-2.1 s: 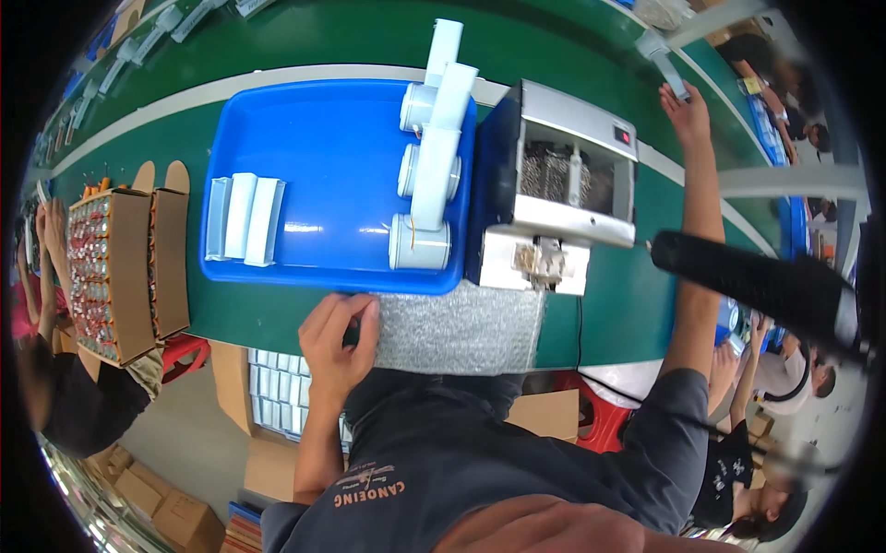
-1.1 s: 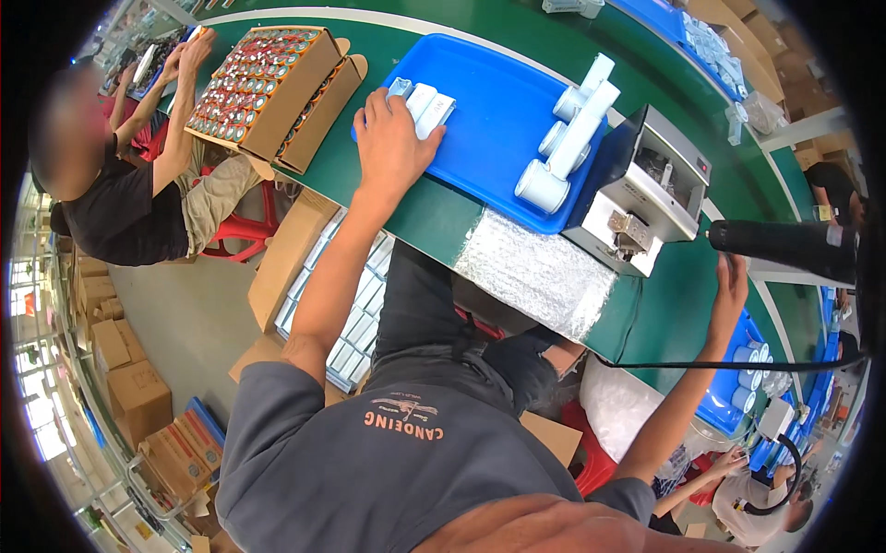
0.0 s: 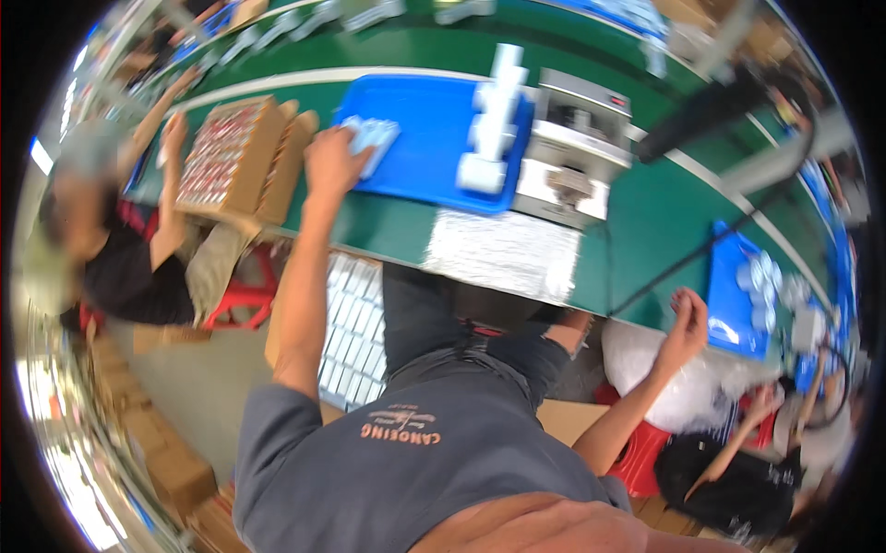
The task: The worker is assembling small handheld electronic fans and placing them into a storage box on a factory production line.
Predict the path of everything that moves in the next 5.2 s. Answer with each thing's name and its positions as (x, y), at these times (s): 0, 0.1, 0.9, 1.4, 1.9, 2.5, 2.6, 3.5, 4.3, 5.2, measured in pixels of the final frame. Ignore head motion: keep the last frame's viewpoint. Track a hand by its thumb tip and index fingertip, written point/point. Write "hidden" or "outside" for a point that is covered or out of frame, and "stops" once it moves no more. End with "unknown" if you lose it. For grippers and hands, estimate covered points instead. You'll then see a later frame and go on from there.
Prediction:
light blue fan handle shell: (352, 133) (353, 141) (304, 144) (447, 187) (446, 188) (456, 197) (457, 200) (479, 211) (537, 245) (539, 241)
round light blue fan head: (763, 318) (763, 318) (758, 321) (505, 276) (503, 277) (509, 267) (510, 265) (516, 265) (516, 262) (516, 257)
left hand: (371, 145)/(350, 136) (358, 134)/(345, 135) (303, 123)/(294, 120) (450, 169)/(463, 165) (452, 171)/(464, 166) (480, 192)/(456, 164) (492, 203)/(459, 169) (515, 231)/(486, 185) (530, 275)/(536, 223) (536, 274)/(534, 226)
right hand: (687, 299)/(684, 290) (692, 292)/(691, 283) (760, 328)/(770, 313) (501, 305)/(516, 237) (496, 302)/(510, 238) (494, 291)/(521, 233) (498, 285)/(519, 236) (507, 282)/(529, 245) (532, 263)/(542, 224) (539, 261)/(545, 222)

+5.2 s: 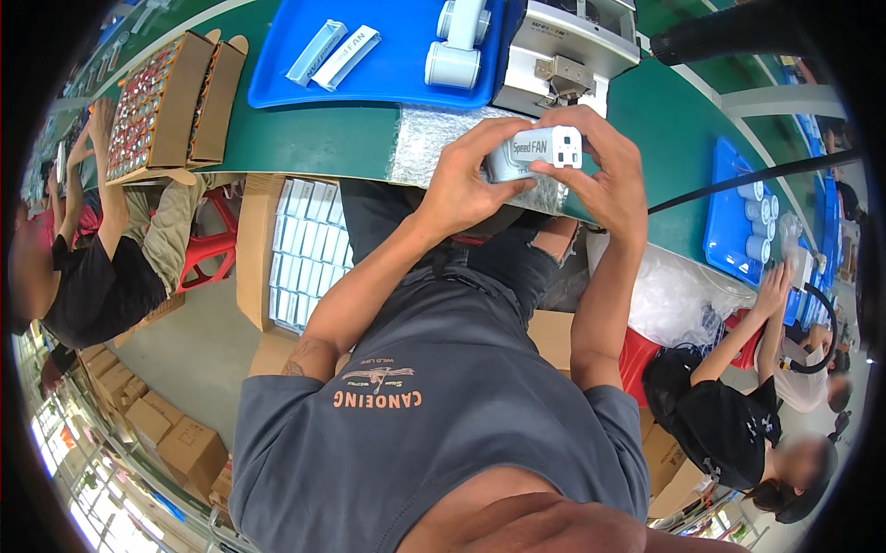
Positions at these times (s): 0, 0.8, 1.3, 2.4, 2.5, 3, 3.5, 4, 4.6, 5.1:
light blue fan handle shell: (544, 147) (544, 150) (541, 156) (526, 116) (533, 128) (549, 161) (473, 166) outside hidden hidden
round light blue fan head: (507, 163) (507, 162) (503, 165) (498, 154) (499, 162) (489, 204) (388, 178) outside hidden hidden
left hand: (531, 183)/(529, 128) (531, 186)/(528, 128) (534, 188)/(519, 136) (531, 167)/(505, 123) (526, 166)/(504, 124) (499, 196)/(520, 169) (385, 116)/(436, 141) (341, 164)/(381, 182) (402, 244)/(398, 238) (404, 241)/(401, 236)
right hand: (537, 168)/(545, 124) (543, 168)/(548, 125) (540, 173)/(544, 128) (512, 164)/(519, 146) (509, 163)/(517, 152) (534, 191)/(540, 191) (516, 175)/(515, 157) outside outside outside

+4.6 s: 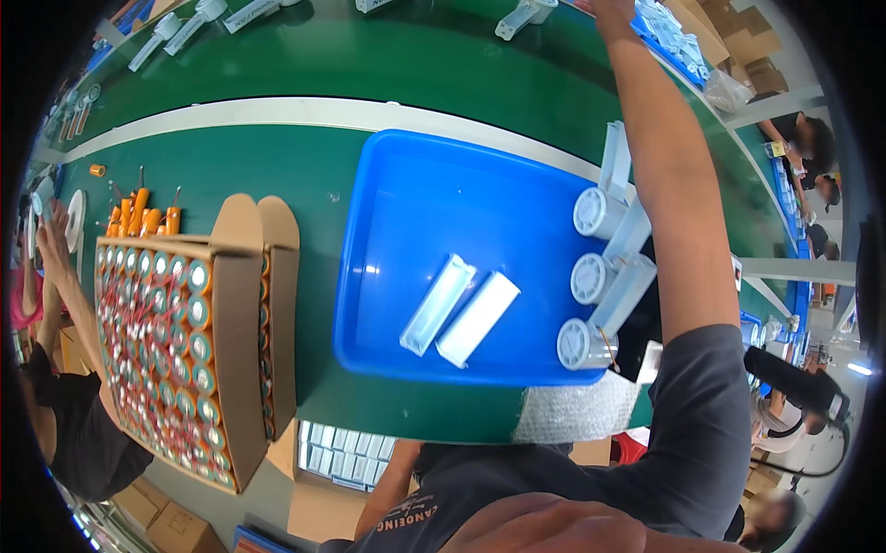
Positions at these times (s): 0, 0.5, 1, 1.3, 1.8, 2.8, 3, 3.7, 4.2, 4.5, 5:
light blue fan assembly: (605, 187) (605, 187) (614, 186) (597, 137) hidden hidden hidden hidden hidden hidden hidden
light blue fan assembly: (604, 321) (604, 321) (604, 321) (604, 321) (604, 321) (604, 321) (604, 321) (604, 321) (604, 321) (604, 321) (610, 300)
left hand: (440, 401)/(433, 392) (440, 397)/(434, 388) (443, 382)/(439, 377) (443, 382)/(435, 372) (438, 406)/(435, 399) (438, 401)/(433, 395) (437, 395)/(432, 390) (433, 407)/(430, 400) (435, 405)/(433, 398) (428, 408)/(425, 401) (435, 396)/(432, 387)
right hand: outside outside (620, 144)/(606, 136) (621, 104)/(602, 96) outside (647, 186)/(615, 169) (644, 188)/(613, 176) (650, 7)/(643, 0) (644, 10)/(636, 0) (634, 157)/(614, 155) (641, 240)/(627, 236)

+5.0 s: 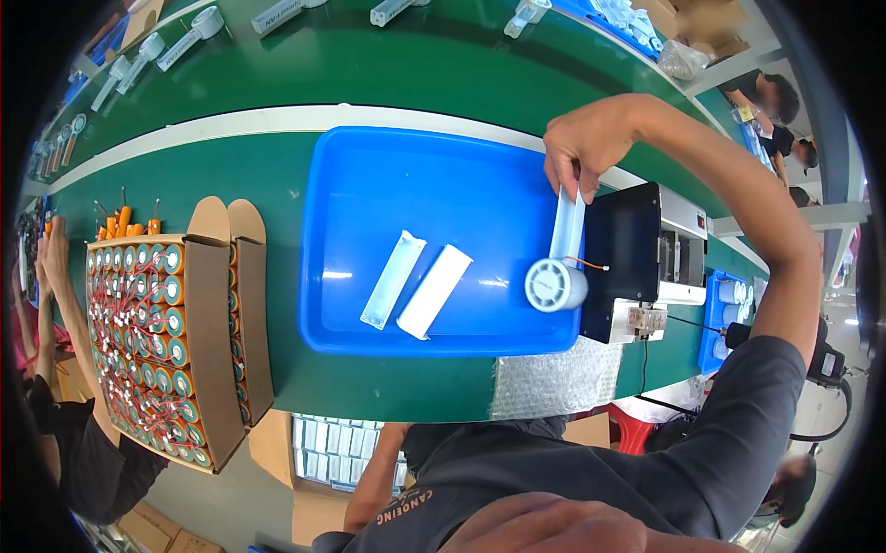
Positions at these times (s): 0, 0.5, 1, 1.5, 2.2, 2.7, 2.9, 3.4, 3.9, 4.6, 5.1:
light blue fan handle shell: (393, 279) (393, 279) (393, 279) (393, 279) (372, 249) (400, 259) (442, 263) (565, 318) (517, 305) (585, 348) (592, 367)
round light blue fan head: hidden hidden hidden hidden (745, 373) (713, 335) (736, 382) (617, 423) (604, 413) (625, 388) (629, 393)
left hand: (420, 391)/(416, 383) (413, 404)/(409, 395) (415, 396)/(409, 387) (471, 439)/(465, 425) (383, 272)/(362, 253) (402, 282)/(401, 255) (440, 288)/(455, 253) (588, 326)/(582, 301) (547, 324)/(533, 288) (616, 355)/(590, 326) (624, 366)/(601, 346)
right hand: (591, 201)/(576, 199) outside outside unknown

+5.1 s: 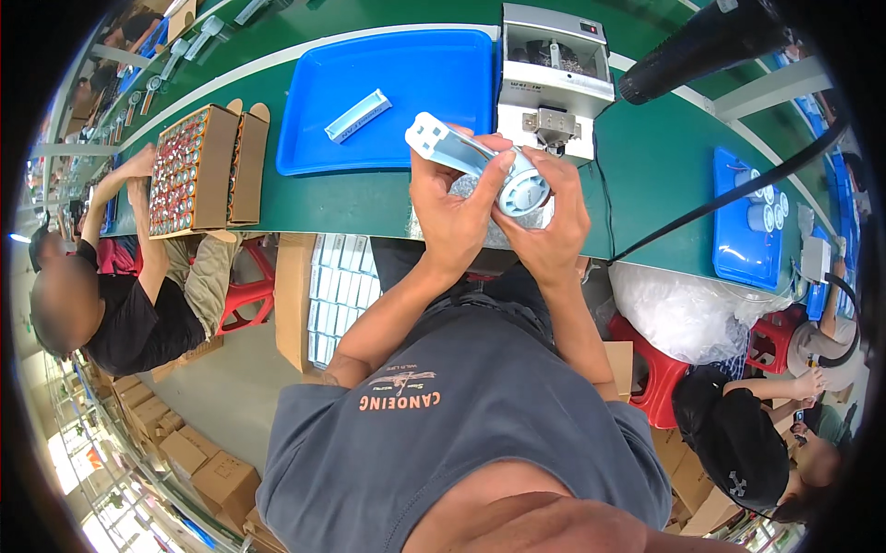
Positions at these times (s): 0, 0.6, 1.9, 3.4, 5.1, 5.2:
light blue fan handle shell: (451, 147) (479, 138) (493, 113) (750, 186) hidden hidden
round light blue fan head: (518, 187) (533, 183) (513, 166) (706, 168) hidden hidden
light blue fan handle shell: (359, 116) (359, 116) (359, 116) (359, 116) (346, 135) (355, 131)
left hand: (510, 160)/(466, 132) (543, 191)/(508, 129) (527, 180)/(491, 122) (365, 135)/(346, 104) (383, 144)/(362, 124) (379, 149)/(360, 130)
right hand: (488, 199)/(533, 156) (487, 189)/(553, 160) (549, 187)/(550, 163) (776, 174)/(758, 171) (742, 120)/(736, 113) (756, 141)/(750, 138)

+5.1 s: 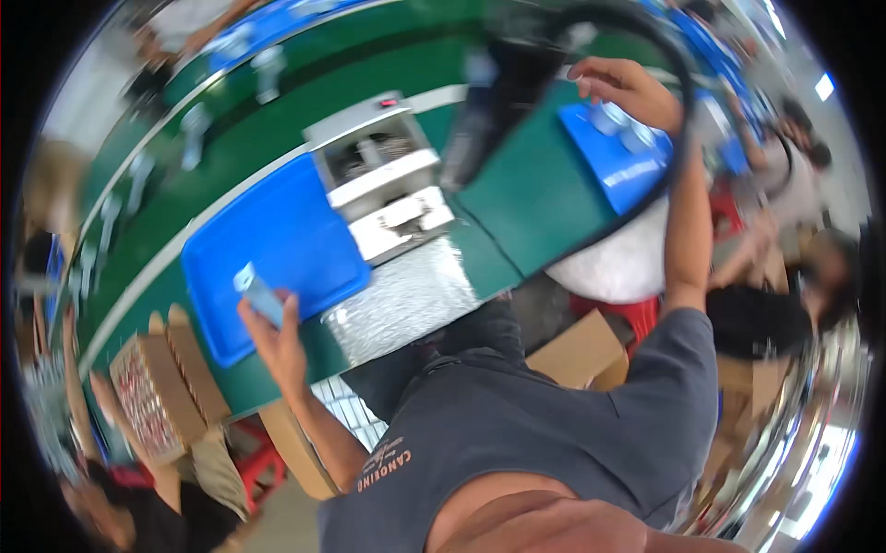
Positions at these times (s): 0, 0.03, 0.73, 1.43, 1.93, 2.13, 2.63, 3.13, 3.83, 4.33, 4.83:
light blue fan handle shell: (260, 296) (266, 290) (305, 271) (333, 250) (346, 272) (346, 279) (354, 281) (370, 281) (361, 255) (365, 273) (365, 274)
round light blue fan head: (606, 118) (606, 118) (618, 128) (425, 271) (439, 263) (445, 278) (444, 282) (432, 293) (433, 265) (434, 263) (419, 259)
left hand: (294, 287)/(269, 276) (294, 294)/(269, 283) (325, 282)/(307, 257) (346, 256)/(330, 237) (342, 272)/(343, 257) (334, 278)/(345, 261) (339, 279)/(355, 264) (353, 276)/(365, 258) (398, 271)/(353, 232) (414, 280)/(370, 245) (432, 285)/(363, 247)
right hand: (596, 87)/(589, 81) (618, 98)/(612, 96) (619, 140)/(626, 110) (418, 301)/(413, 253) (446, 289)/(423, 257) (456, 299)/(428, 273) (455, 308)/(426, 279) (443, 322)/(403, 264) (424, 292)/(431, 243) (435, 284)/(437, 251) (431, 281)/(431, 262)

